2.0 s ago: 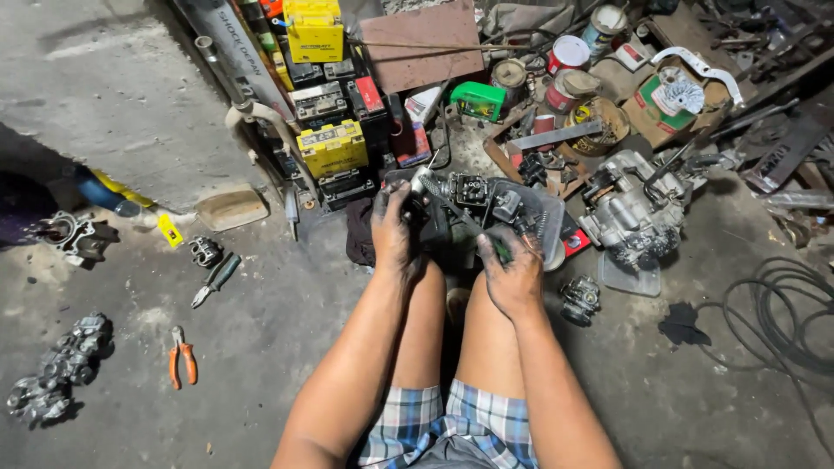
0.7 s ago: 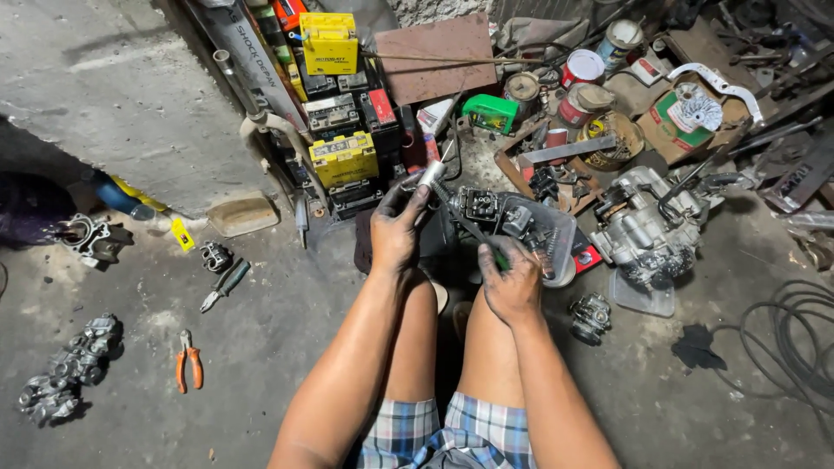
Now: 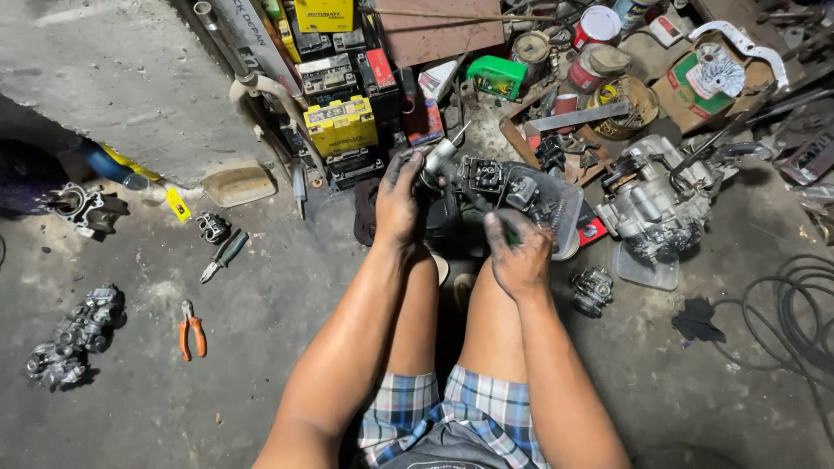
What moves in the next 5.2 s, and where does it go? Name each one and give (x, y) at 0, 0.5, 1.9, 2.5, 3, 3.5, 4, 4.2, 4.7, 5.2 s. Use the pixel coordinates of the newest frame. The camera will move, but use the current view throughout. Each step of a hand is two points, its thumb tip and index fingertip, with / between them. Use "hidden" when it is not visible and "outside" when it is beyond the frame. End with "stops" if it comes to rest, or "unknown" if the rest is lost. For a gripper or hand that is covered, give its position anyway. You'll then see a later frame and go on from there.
green-handled toothbrush: (480, 205) (481, 204) (606, 223) (597, 219) (600, 219) (601, 220) (600, 214) (598, 218) (584, 216) (584, 222)
silver carburetor slide with needle: (440, 155) (441, 158) (542, 204) (554, 199) (554, 192) (561, 202) stops
left hand: (414, 153)/(421, 149) (421, 156)/(424, 150) (539, 216)/(541, 201) (553, 205)/(555, 190) (554, 206)/(553, 190) (538, 210)/(524, 207) (536, 220)/(528, 209) (525, 227)/(524, 211) (532, 219)/(527, 216) (530, 216)/(523, 219)
right hand: (493, 216)/(486, 221) (489, 217)/(485, 221) (613, 254)/(615, 237) (605, 251)/(605, 233) (610, 252)/(609, 235) (610, 253)/(609, 234) (609, 251)/(606, 234) (605, 251)/(605, 235) (591, 250)/(590, 229) (589, 244)/(590, 224)

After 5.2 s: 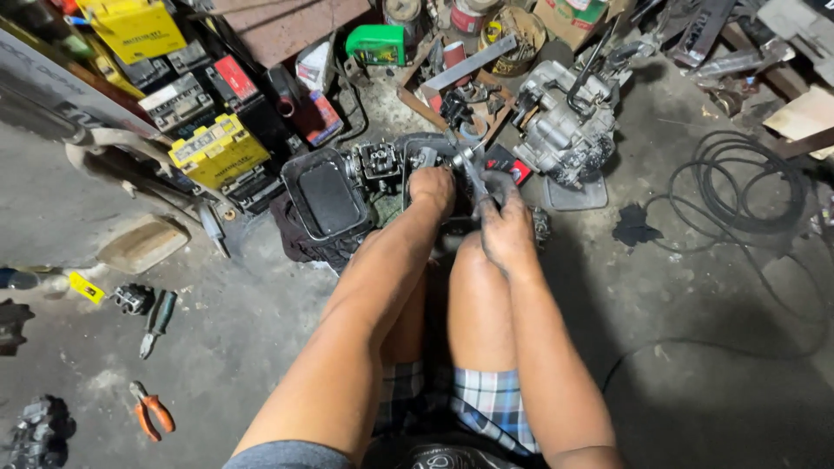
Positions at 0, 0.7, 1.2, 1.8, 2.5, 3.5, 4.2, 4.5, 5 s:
green-handled toothbrush: (474, 179) (440, 174) (344, 220) (337, 206) (326, 189) (323, 191) (338, 188) (337, 194) (331, 197)
round black carburetor cap: hidden (347, 171) (284, 186) (277, 194) (281, 183) (283, 177) (286, 178) (285, 177) (279, 166)
left hand: (443, 180)/(438, 184) (344, 154)/(351, 165) (259, 165)/(283, 170) (254, 176)/(279, 183) (257, 168)/(285, 174) (251, 164)/(277, 169) (283, 166)/(283, 157) (281, 165)/(277, 158) (264, 162)/(270, 155)
right hand: (484, 201)/(482, 179) (456, 193)/(456, 186) (370, 228)/(367, 213) (366, 223)/(379, 218) (352, 199)/(355, 189) (353, 203)/(355, 197) (358, 201)/(363, 201) (364, 203)/(364, 204) (358, 209)/(358, 208)

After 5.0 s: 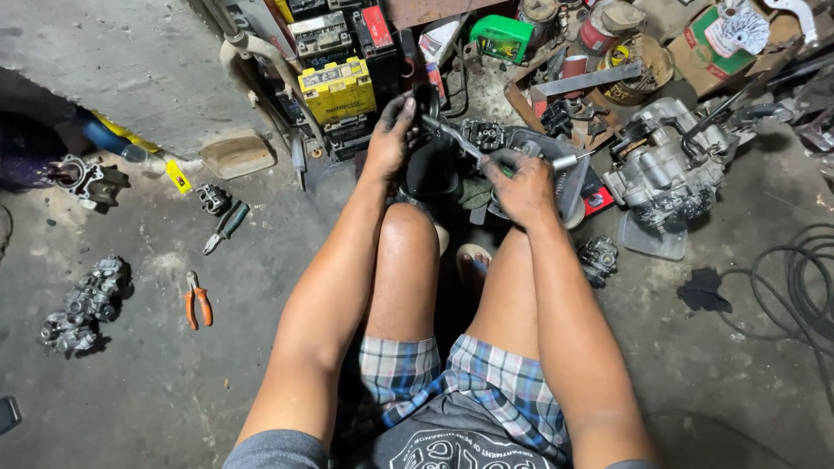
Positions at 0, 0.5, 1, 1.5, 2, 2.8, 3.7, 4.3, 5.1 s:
green-handled toothbrush: (468, 146) (464, 142) (473, 131) (468, 147) (482, 139) (478, 131) (470, 134) (470, 135) (498, 123)
left hand: (413, 100)/(412, 98) (401, 96)/(402, 99) (412, 102)/(411, 97) (425, 115)/(420, 101) (425, 111)/(423, 104) (404, 100)/(408, 100) (411, 100)/(412, 97) (411, 105)/(415, 102) (418, 110)/(416, 97)
right hand: (490, 164)/(486, 165) (485, 161)/(483, 162) (492, 154)/(493, 151) (490, 164)/(487, 166) (493, 155)/(506, 158) (496, 151)/(500, 142) (491, 158)/(482, 178) (487, 160)/(489, 147) (498, 152)/(510, 148)

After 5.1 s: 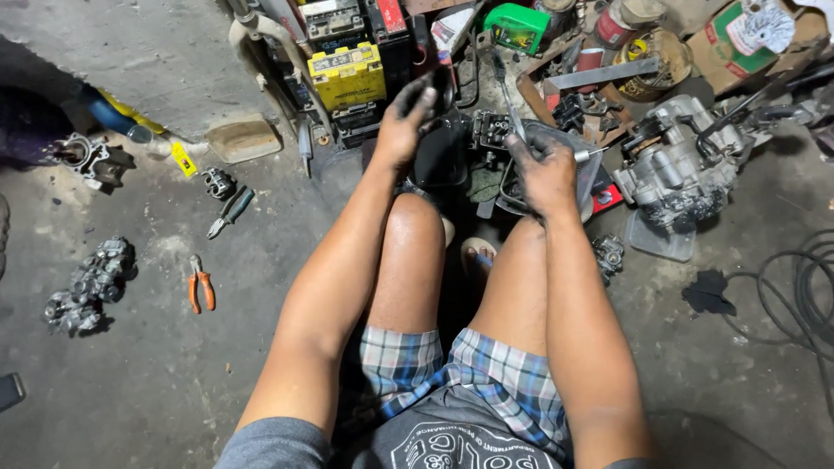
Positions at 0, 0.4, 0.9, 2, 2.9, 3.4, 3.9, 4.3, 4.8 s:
green-handled toothbrush: (512, 111) (494, 116) (481, 139) (481, 145) (488, 136) (476, 135) (491, 123) (496, 116) (487, 130)
left hand: (430, 96)/(428, 83) (408, 87)/(421, 86) (431, 97)/(436, 86) (445, 116)/(441, 90) (447, 118)/(444, 92) (438, 105)/(436, 84) (436, 103)/(431, 78) (460, 124)/(444, 83) (459, 124)/(433, 49)
right hand: (511, 141)/(523, 137) (509, 141)/(511, 136) (498, 161)/(503, 156) (498, 162)/(494, 168) (493, 159)/(494, 146) (489, 163)/(490, 152) (506, 150)/(507, 142) (506, 143)/(508, 133) (500, 153)/(504, 140)

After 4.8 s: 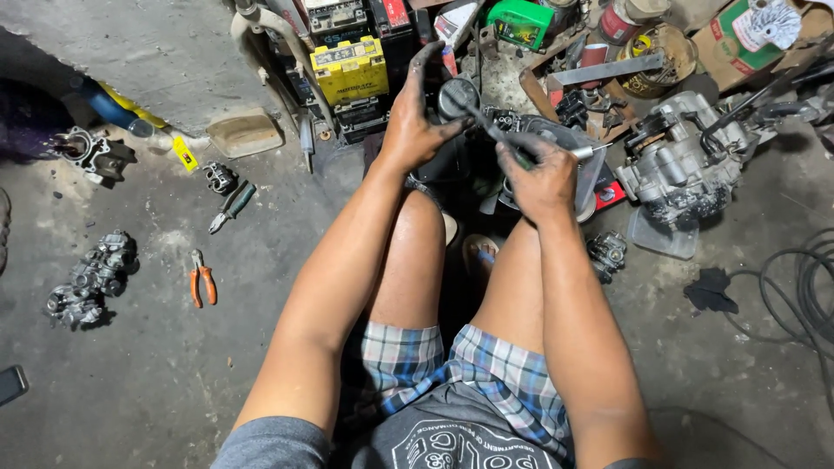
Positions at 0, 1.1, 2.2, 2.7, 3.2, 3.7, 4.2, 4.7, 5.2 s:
green-handled toothbrush: (491, 128) hidden (499, 111) (490, 119) (494, 116) (497, 112) (489, 117) (494, 116) (496, 116)
round black carburetor cap: (456, 98) (446, 98) (443, 91) (420, 79) (434, 93) (435, 93) (436, 100) stops
left hand: (464, 122)/(438, 46) (459, 117)/(437, 79) (451, 119)/(424, 50) (439, 98)/(404, 46) (436, 103)/(421, 82) (438, 106)/(421, 82) (443, 113)/(427, 79) (437, 111)/(425, 91) (439, 114)/(424, 97)
right hand: (505, 151)/(508, 138) (489, 185)/(493, 187) (516, 131)/(522, 130) (510, 139)/(517, 140) stops

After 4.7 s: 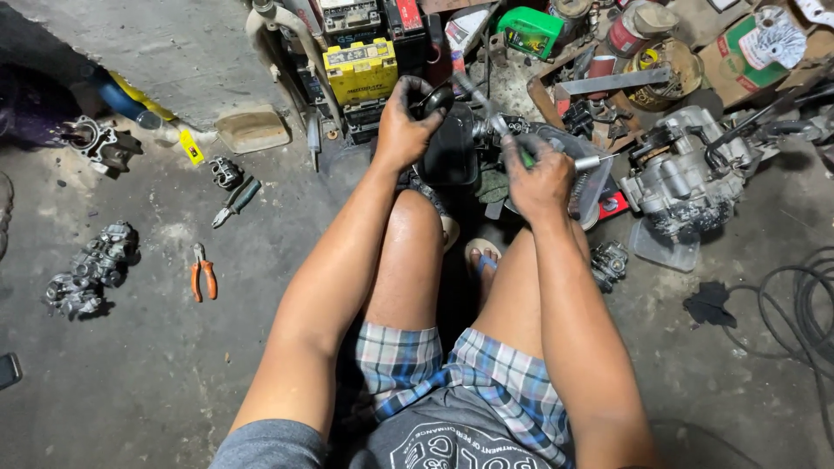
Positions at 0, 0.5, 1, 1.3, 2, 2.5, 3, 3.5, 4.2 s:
green-handled toothbrush: (496, 120) (499, 121) (493, 120) (487, 122) (476, 128) (485, 122) (490, 122) (477, 127) (481, 126)
right hand: (511, 139)/(516, 143) (511, 141)/(519, 143) (508, 141)/(515, 142) (503, 142)/(508, 144) (493, 147)/(497, 147) (499, 144)/(505, 143) (503, 142)/(512, 146) (494, 146)/(503, 146) (494, 145)/(503, 144)

